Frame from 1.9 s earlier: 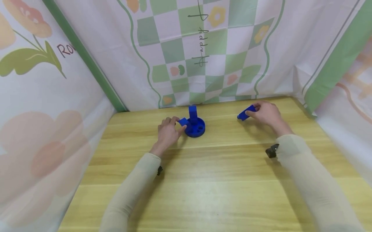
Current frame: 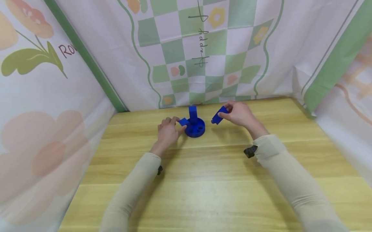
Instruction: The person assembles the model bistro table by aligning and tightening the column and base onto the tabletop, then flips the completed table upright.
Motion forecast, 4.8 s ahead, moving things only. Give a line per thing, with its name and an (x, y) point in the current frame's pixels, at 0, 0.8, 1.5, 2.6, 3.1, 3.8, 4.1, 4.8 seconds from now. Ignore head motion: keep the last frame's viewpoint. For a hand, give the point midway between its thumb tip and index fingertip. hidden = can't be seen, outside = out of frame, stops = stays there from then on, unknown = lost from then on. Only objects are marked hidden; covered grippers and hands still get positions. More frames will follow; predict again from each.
blue model table leg: (220, 115) (210, 118) (204, 120) (200, 119) (201, 120) (200, 122) (200, 122) (197, 122)
right hand: (229, 111) (218, 114) (211, 117) (208, 118) (208, 117) (207, 121) (209, 122) (204, 120)

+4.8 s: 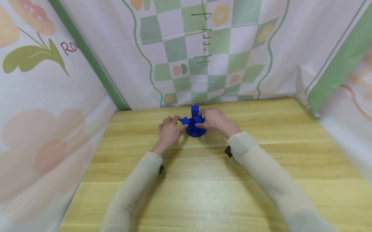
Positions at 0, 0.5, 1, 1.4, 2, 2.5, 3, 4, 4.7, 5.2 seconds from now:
left hand: (192, 122) (192, 122) (191, 122) (192, 122) (191, 122) (191, 122) (191, 125) (194, 131) (194, 128) (192, 126)
right hand: (206, 120) (204, 117) (208, 118) (210, 118) (210, 121) (211, 122) (213, 123) (215, 130) (214, 127) (212, 124)

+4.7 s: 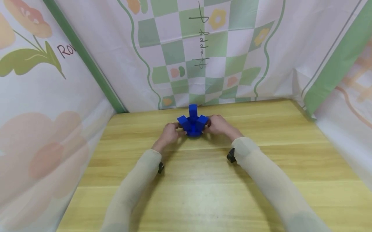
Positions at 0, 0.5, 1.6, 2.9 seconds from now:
blue round model tabletop with legs: (194, 128) (192, 124) (196, 120) (199, 119)
blue model table leg: (201, 122) (200, 118) (203, 108) hidden
left hand: (192, 130) (190, 128) (193, 121) (197, 122)
right hand: (212, 129) (210, 126) (214, 118) (218, 120)

